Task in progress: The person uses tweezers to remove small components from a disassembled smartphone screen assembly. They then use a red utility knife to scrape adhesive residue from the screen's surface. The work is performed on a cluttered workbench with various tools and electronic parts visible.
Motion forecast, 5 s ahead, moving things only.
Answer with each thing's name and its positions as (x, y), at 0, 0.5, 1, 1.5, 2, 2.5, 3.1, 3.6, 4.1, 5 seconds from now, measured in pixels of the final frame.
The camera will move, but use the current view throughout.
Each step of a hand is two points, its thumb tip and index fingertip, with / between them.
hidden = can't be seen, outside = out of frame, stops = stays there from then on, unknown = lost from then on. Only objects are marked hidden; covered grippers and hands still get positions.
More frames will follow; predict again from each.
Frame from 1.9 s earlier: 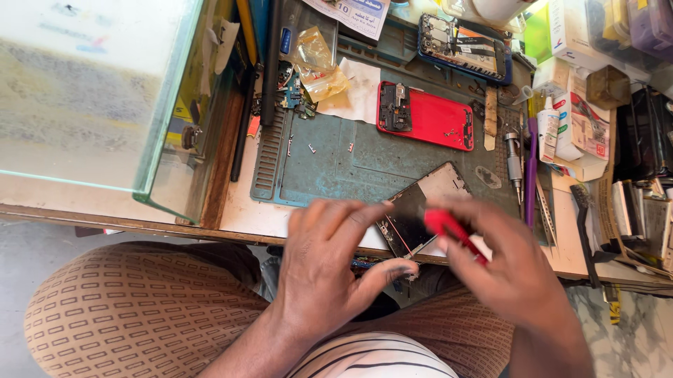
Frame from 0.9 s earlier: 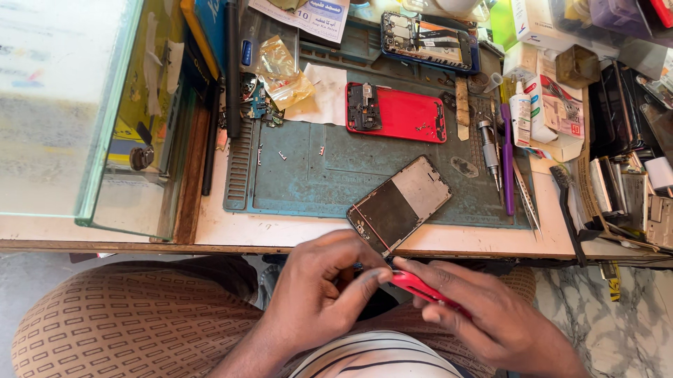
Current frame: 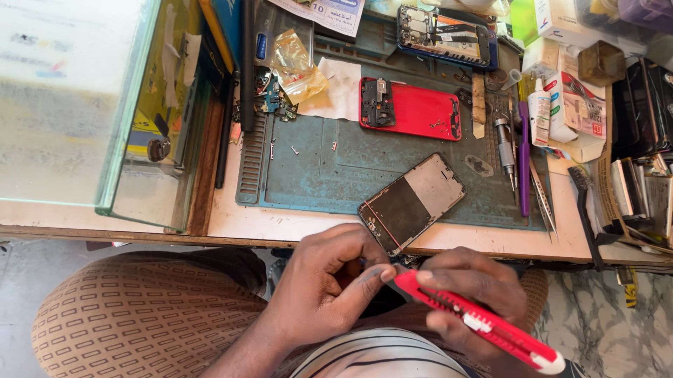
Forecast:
red utility knife: (478, 320) (449, 213) (449, 221) (446, 221) (443, 227) (452, 224) (448, 227) (449, 230) (441, 237) (479, 209)
left hand: (386, 275)/(374, 274) (401, 278)/(336, 211) (397, 264)/(345, 215) (398, 264)/(346, 220) (397, 264)/(346, 221) (395, 264)/(345, 187) (391, 262)/(350, 201) (390, 265)/(350, 202) (394, 262)/(350, 200) (396, 257)/(350, 198)
right hand: (435, 321)/(431, 277) (402, 212)/(397, 185) (398, 223)/(390, 199) (395, 219)/(390, 197) (395, 221)/(388, 200) (403, 211)/(401, 192) (397, 213)/(397, 193) (396, 212)/(395, 191) (392, 214)/(389, 196) (433, 184)/(438, 170)

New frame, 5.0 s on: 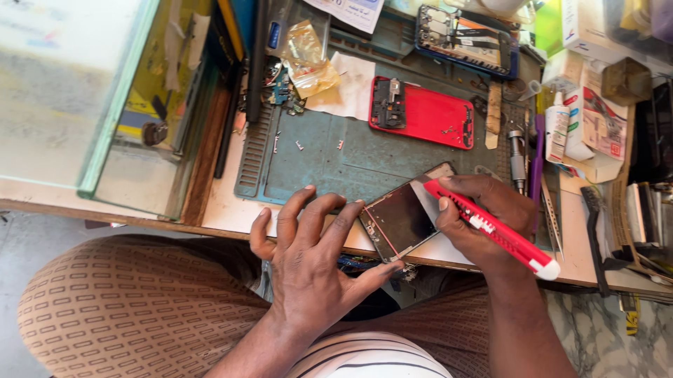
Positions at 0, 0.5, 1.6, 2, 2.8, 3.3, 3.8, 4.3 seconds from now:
red utility knife: (490, 227) (464, 250) (469, 241) stops
right hand: (444, 196)/(451, 182) (424, 214)/(434, 194) stops

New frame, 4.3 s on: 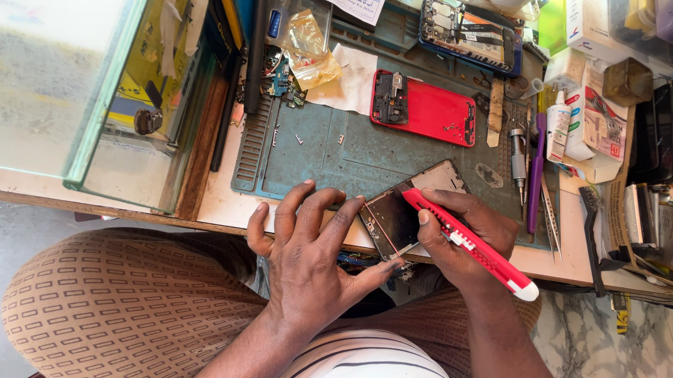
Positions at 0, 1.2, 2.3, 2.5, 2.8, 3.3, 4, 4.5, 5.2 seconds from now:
red utility knife: (469, 243) (470, 244) (470, 241) (467, 241) (455, 248) (466, 243) (471, 240) (446, 246) (458, 249)
right hand: (422, 212)/(432, 193) (424, 209)/(435, 190) (424, 208)/(437, 192) (421, 209)/(432, 191) (412, 217)/(423, 194) (425, 206)/(433, 188) (427, 205)/(437, 190) (415, 202)/(412, 188) (426, 200)/(422, 188)

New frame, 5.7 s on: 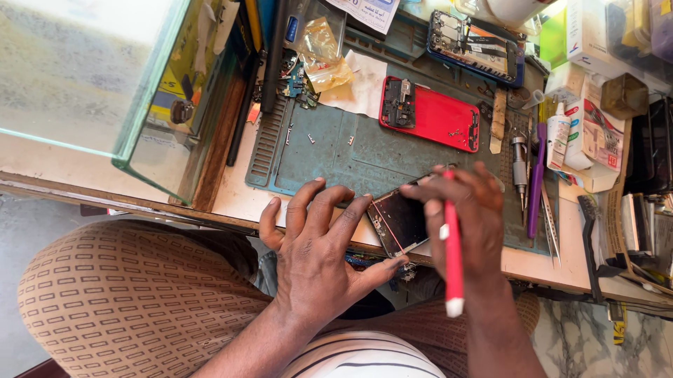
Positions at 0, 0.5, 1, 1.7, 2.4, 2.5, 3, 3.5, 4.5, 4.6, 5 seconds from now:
red utility knife: (452, 244) (464, 246) (521, 239) (474, 243) (468, 241) (475, 237) (450, 259) (488, 234) (481, 241) (475, 242) (475, 242)
right hand: (429, 192)/(423, 185) (435, 197)/(428, 183) (479, 212)/(456, 186) (428, 216)/(445, 200) (420, 210)/(431, 197) (427, 203)/(438, 192) (408, 222)/(420, 209) (444, 197)/(458, 186) (437, 205)/(450, 194) (433, 210)/(446, 197) (432, 209)/(446, 196)

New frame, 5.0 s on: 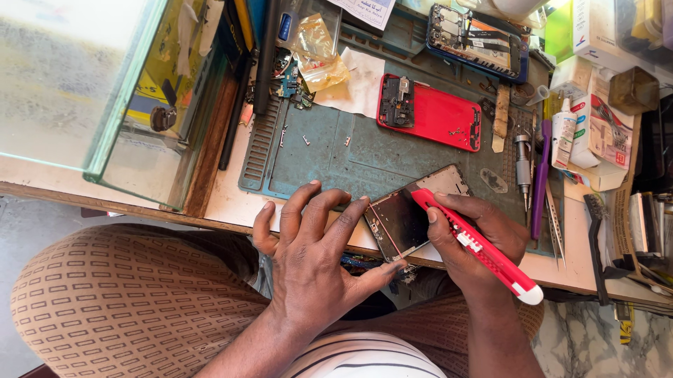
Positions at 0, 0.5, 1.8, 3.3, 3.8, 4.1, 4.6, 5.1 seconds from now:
red utility knife: (475, 245) (482, 241) (471, 246) (472, 246) (469, 247) (468, 248) (501, 235) (500, 227)
right hand: (430, 210)/(445, 197) (438, 202)/(452, 192) (430, 209)/(444, 197) (430, 210)/(443, 199) (428, 213)/(440, 200) (428, 210)/(441, 198) (460, 204)/(468, 192) (440, 199)/(453, 184)

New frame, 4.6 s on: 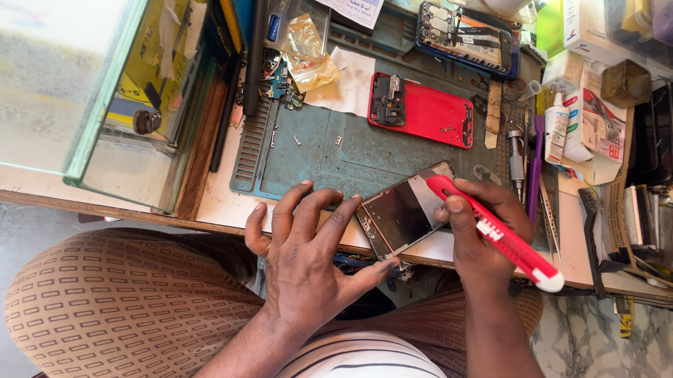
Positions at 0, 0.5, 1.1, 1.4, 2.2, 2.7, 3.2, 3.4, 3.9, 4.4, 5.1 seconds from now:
red utility knife: (493, 232) (493, 224) (489, 156) (475, 145) (472, 133) (464, 136) (463, 137) (462, 147) (460, 149) (482, 142) (470, 140)
right hand: (453, 201)/(460, 189) (433, 197)/(445, 181) (427, 175)/(435, 162) (416, 172)/(424, 158) (418, 168)/(427, 154) (411, 172)/(420, 156) (409, 169)/(421, 158) (405, 176)/(418, 161) (405, 178)/(416, 163) (422, 168)/(434, 155) (413, 171)/(425, 158)

